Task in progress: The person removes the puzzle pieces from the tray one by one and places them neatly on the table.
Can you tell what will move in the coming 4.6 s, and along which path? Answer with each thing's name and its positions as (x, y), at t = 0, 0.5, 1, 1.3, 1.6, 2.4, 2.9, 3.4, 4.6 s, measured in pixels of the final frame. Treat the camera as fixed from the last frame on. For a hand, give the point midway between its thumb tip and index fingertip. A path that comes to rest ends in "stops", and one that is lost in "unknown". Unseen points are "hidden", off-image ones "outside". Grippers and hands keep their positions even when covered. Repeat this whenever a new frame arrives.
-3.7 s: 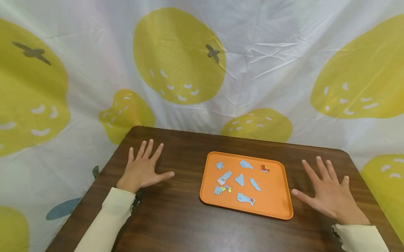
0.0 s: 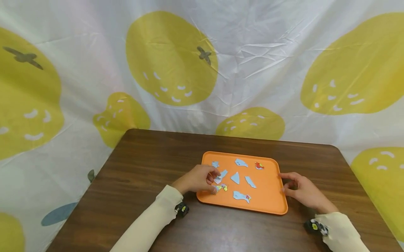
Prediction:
light blue puzzle piece with yellow pattern: (220, 188) (220, 188) (219, 190) (220, 190) (219, 187) (206, 179) (194, 172) (188, 171) (188, 176)
left hand: (219, 181) (220, 187) (221, 187) (223, 186) (222, 182) (209, 172) (198, 165) (192, 165) (192, 169)

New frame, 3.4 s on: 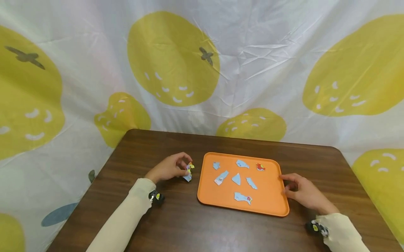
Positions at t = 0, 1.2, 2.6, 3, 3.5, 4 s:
left hand: (193, 166) (193, 169) (210, 161) (219, 164) (224, 171) (223, 173)

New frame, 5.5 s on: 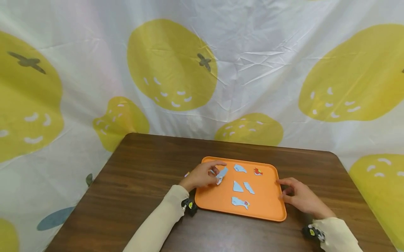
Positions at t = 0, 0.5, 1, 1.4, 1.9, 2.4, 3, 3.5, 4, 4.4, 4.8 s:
long light blue puzzle piece with pink end: (222, 175) (219, 171) (213, 170) (203, 168) (190, 167) (177, 172) (173, 176) (174, 177) stops
left hand: (223, 171) (222, 166) (216, 164) (207, 162) (194, 162) (182, 167) (178, 170) (180, 171) (179, 170) (183, 165) (189, 160)

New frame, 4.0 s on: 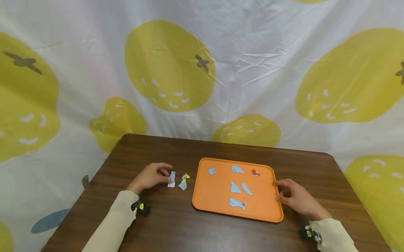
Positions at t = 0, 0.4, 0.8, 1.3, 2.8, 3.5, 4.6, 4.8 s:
left hand: (177, 171) (180, 166) (187, 161) (200, 162) (214, 168) (217, 166) (215, 165) (213, 164)

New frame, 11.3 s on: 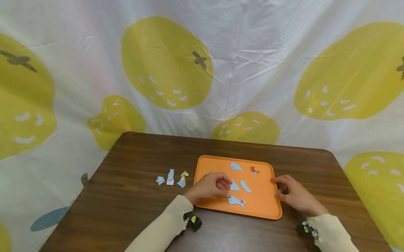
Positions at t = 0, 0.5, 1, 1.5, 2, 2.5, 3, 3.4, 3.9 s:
light blue puzzle piece with red spot: (237, 202) (237, 202) (237, 202) (235, 199) (232, 193) (229, 185) (222, 180) (213, 177) (198, 170)
left hand: (231, 187) (233, 193) (233, 193) (234, 192) (233, 190) (230, 181) (223, 175) (215, 171) (201, 165)

